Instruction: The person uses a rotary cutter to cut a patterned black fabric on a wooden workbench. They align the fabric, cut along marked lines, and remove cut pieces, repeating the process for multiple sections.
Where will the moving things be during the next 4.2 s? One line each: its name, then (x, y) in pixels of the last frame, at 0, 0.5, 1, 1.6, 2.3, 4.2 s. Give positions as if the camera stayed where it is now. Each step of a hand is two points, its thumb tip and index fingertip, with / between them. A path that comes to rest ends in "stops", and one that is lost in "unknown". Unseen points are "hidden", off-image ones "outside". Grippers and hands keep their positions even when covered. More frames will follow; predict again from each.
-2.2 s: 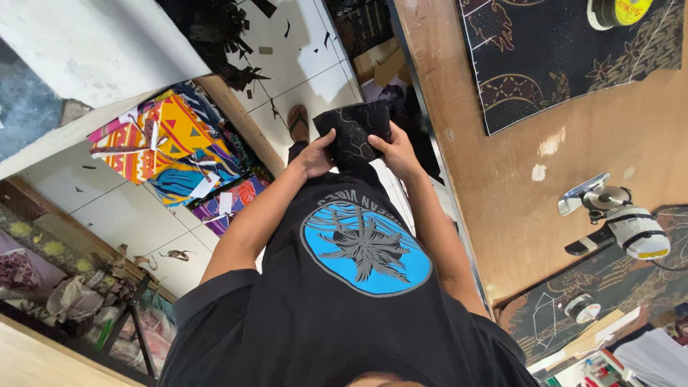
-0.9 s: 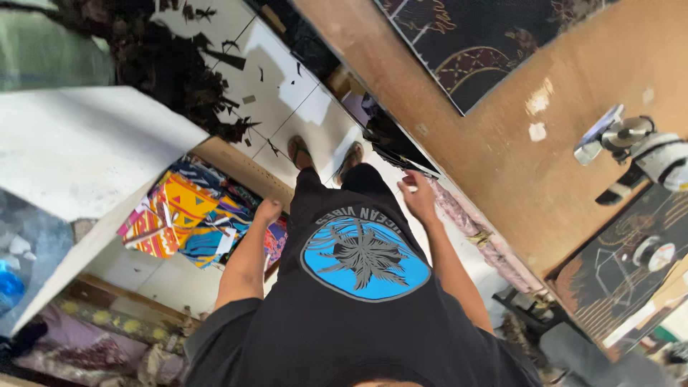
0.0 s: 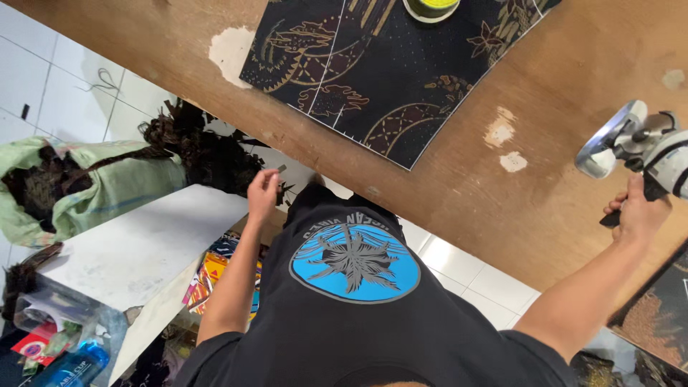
white electric rotary cutter: (647, 148) (591, 176) (447, 206) (338, 215) (293, 168) (320, 104)
left hand: (275, 175)/(277, 171) (241, 48)/(236, 40) (263, 10)/(260, 9) (265, 33)/(264, 17) (248, 55)/(249, 21) (271, 45)/(289, 8)
right hand: (628, 176)/(632, 181) (552, 189)/(550, 194) (413, 210)/(413, 217) (307, 214)/(293, 229) (262, 185)/(271, 182) (287, 122)/(295, 123)

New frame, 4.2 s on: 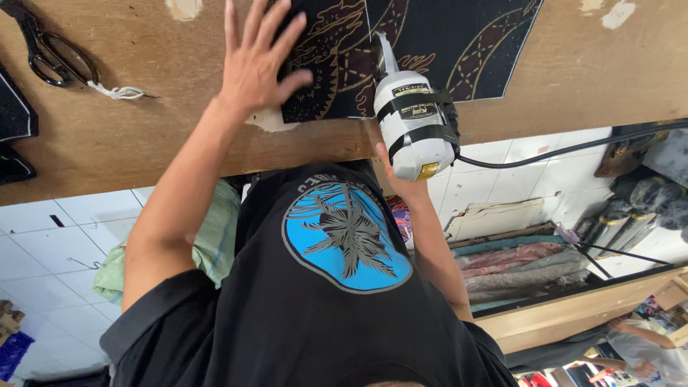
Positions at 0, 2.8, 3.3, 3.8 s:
white electric rotary cutter: (412, 118) outside hidden hidden
right hand: (381, 151)/(384, 144) outside unknown

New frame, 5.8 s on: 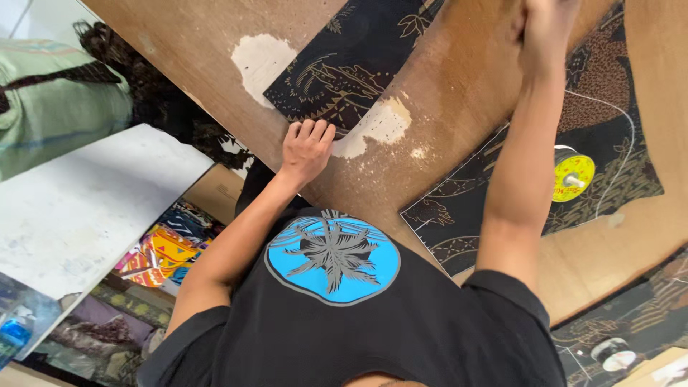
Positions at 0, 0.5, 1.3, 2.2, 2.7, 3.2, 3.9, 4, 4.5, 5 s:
white electric rotary cutter: hidden (492, 120) (426, 138) (386, 83) (469, 150) (553, 55) (524, 32) stops
small black patterned fabric piece: (333, 81) (314, 95) (317, 115) stops
black striped fabric offcut: hidden hidden hidden hidden (395, 38) (396, 33) (241, 108) (217, 124) (80, 144) hidden
left hand: (328, 138)/(330, 128) (305, 145)/(303, 137) (326, 154)/(314, 97) (323, 154)/(299, 91) (366, 41)/(347, 1) (396, 20)/outside (222, 107)/(207, 79) (188, 128)/(168, 94) (89, 160)/(66, 162) (148, 176)/(152, 165)

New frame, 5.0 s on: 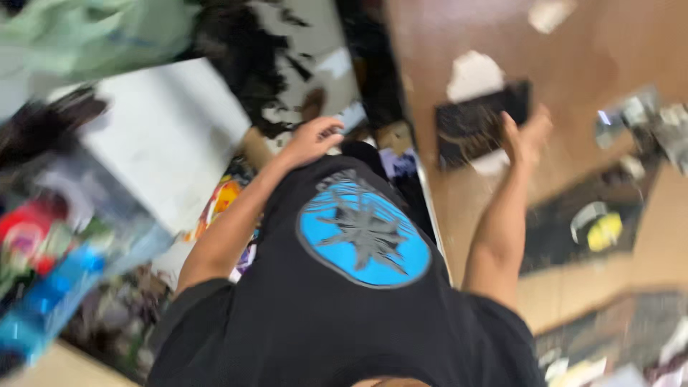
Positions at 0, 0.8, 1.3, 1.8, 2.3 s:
small black patterned fabric piece: (480, 126) (478, 126) (474, 170) (370, 169) hidden
left hand: (334, 139)/(336, 129) (353, 168)/(352, 159) (314, 204)/(311, 197) (282, 215)/(280, 209) (283, 208)/(282, 201)
right hand: (505, 116)/(542, 105) (513, 123)/(532, 118) (482, 186)/(492, 161) (382, 173)/(388, 165) (357, 192)/(360, 186)

